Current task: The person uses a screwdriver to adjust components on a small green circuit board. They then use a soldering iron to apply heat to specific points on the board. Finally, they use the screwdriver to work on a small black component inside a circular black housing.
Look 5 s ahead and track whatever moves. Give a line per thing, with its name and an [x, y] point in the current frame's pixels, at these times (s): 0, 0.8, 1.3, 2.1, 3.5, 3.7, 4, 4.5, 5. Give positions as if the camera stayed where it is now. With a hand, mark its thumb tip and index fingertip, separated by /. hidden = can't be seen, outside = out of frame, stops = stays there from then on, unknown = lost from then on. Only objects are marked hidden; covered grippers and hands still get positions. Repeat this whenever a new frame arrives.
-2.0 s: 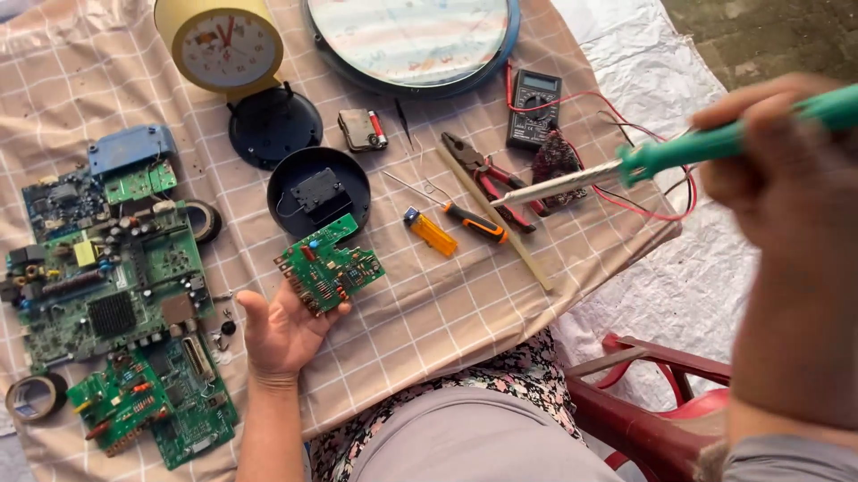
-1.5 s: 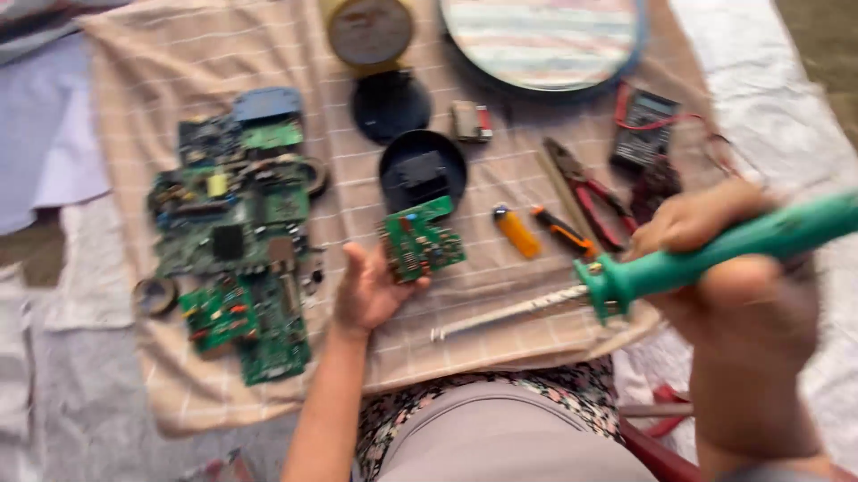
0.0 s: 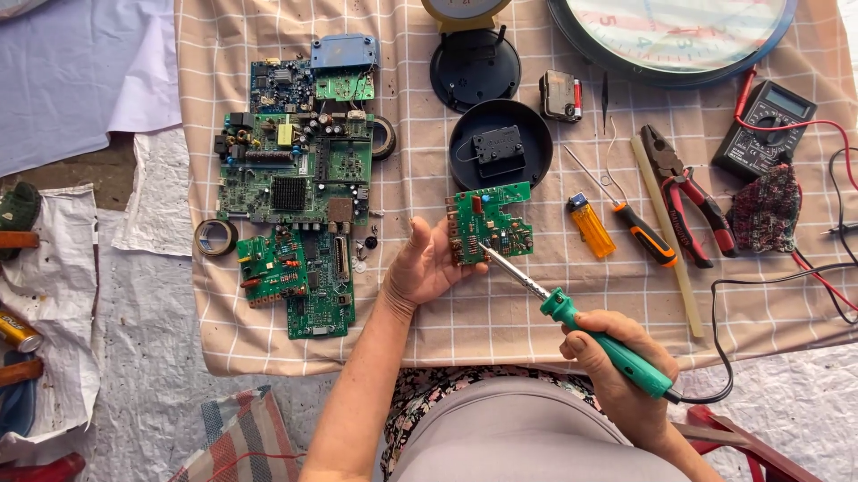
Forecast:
green-handled soldering iron: [576, 321] [582, 322] [575, 311] [576, 308] [584, 297] [591, 300] [589, 293] stops
right hand: [572, 349]/[579, 317] [574, 351]/[584, 321] [569, 340]/[577, 308] [569, 337]/[579, 305] [575, 328]/[587, 296] [585, 330]/[598, 299] [583, 321]/[595, 291] stops

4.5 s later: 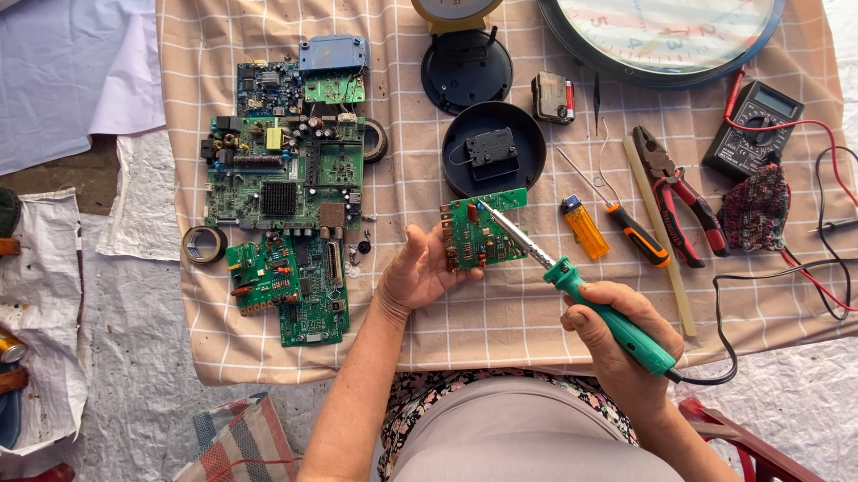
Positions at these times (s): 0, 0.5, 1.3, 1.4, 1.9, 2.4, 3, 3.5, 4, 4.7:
green-handled soldering iron: [578, 289] [577, 287] [608, 326] [608, 325] [606, 324] [611, 324] [578, 236] [568, 226] [562, 230] [598, 333]
right hand: [571, 320]/[584, 291] [569, 320]/[583, 288] [605, 342]/[616, 323] [602, 339]/[616, 319] [600, 338]/[612, 320] [609, 340]/[623, 319] [570, 247]/[584, 228] [554, 235]/[570, 218] [547, 237]/[564, 226] [599, 344]/[604, 327]

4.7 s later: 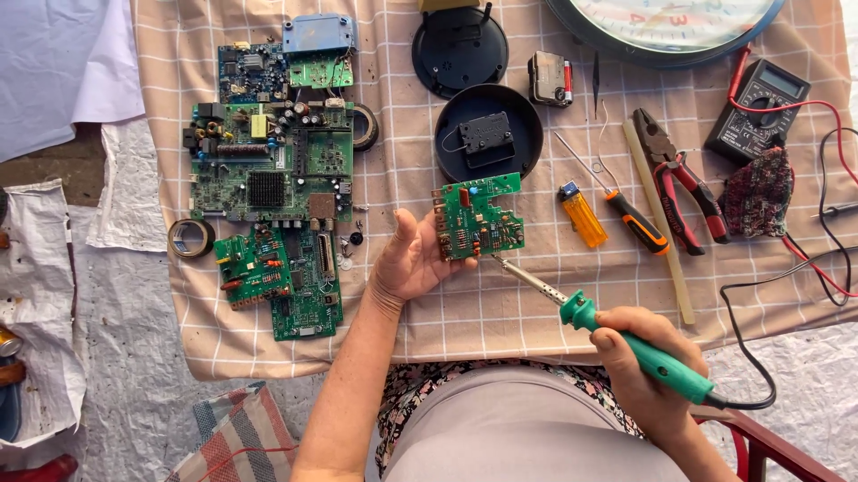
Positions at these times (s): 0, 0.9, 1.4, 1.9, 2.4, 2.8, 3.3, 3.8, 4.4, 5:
green-handled soldering iron: [599, 325] [599, 319] [598, 318] [600, 318] [602, 318] [627, 324] [582, 236] [560, 216] [562, 215] [612, 328]
right hand: [600, 337]/[606, 319] [593, 332]/[601, 312] [593, 330]/[601, 311] [594, 329]/[604, 310] [595, 328]/[605, 308] [627, 343]/[639, 321] [570, 243]/[583, 228] [550, 215]/[560, 205] [551, 216]/[562, 205] [606, 338]/[618, 323]

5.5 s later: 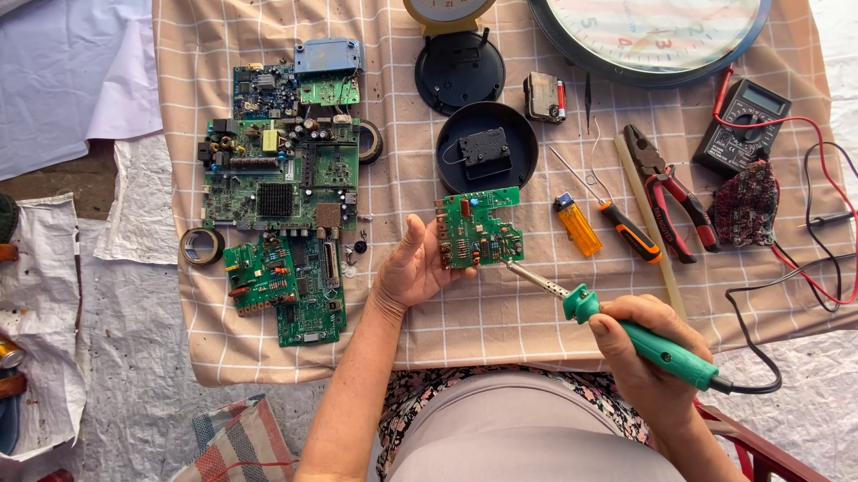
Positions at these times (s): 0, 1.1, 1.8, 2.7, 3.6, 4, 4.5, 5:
green-handled soldering iron: [605, 319] [601, 316] [611, 313] [616, 187] [603, 186] [619, 192] [606, 316] [599, 311]
right hand: [594, 327]/[607, 312] [591, 324]/[603, 309] [605, 320]/[617, 303] [611, 184]/[623, 178] [598, 181]/[611, 178] [616, 199]/[627, 183] [600, 329]/[610, 310] [588, 324]/[601, 301]

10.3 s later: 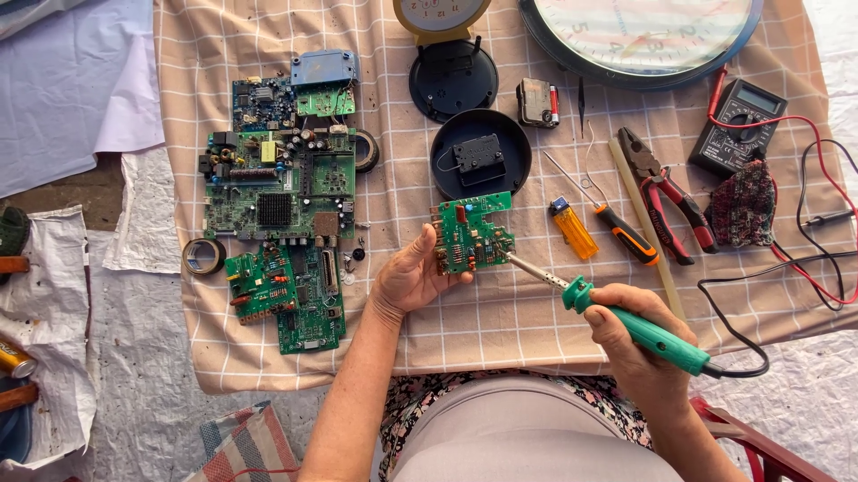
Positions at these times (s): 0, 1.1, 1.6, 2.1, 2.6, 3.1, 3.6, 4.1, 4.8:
green-handled soldering iron: [601, 308] [562, 204] [617, 234] [608, 297] [607, 293] [633, 277] [581, 217] [557, 208] [592, 266]
right hand: [592, 321]/[599, 296] [559, 194]/[560, 188] [630, 232]/[624, 223] [607, 302]/[612, 288] [608, 299]/[611, 285] [637, 282]/[638, 268] [579, 209]/[582, 201] [551, 202]/[553, 196] [595, 273]/[595, 254]

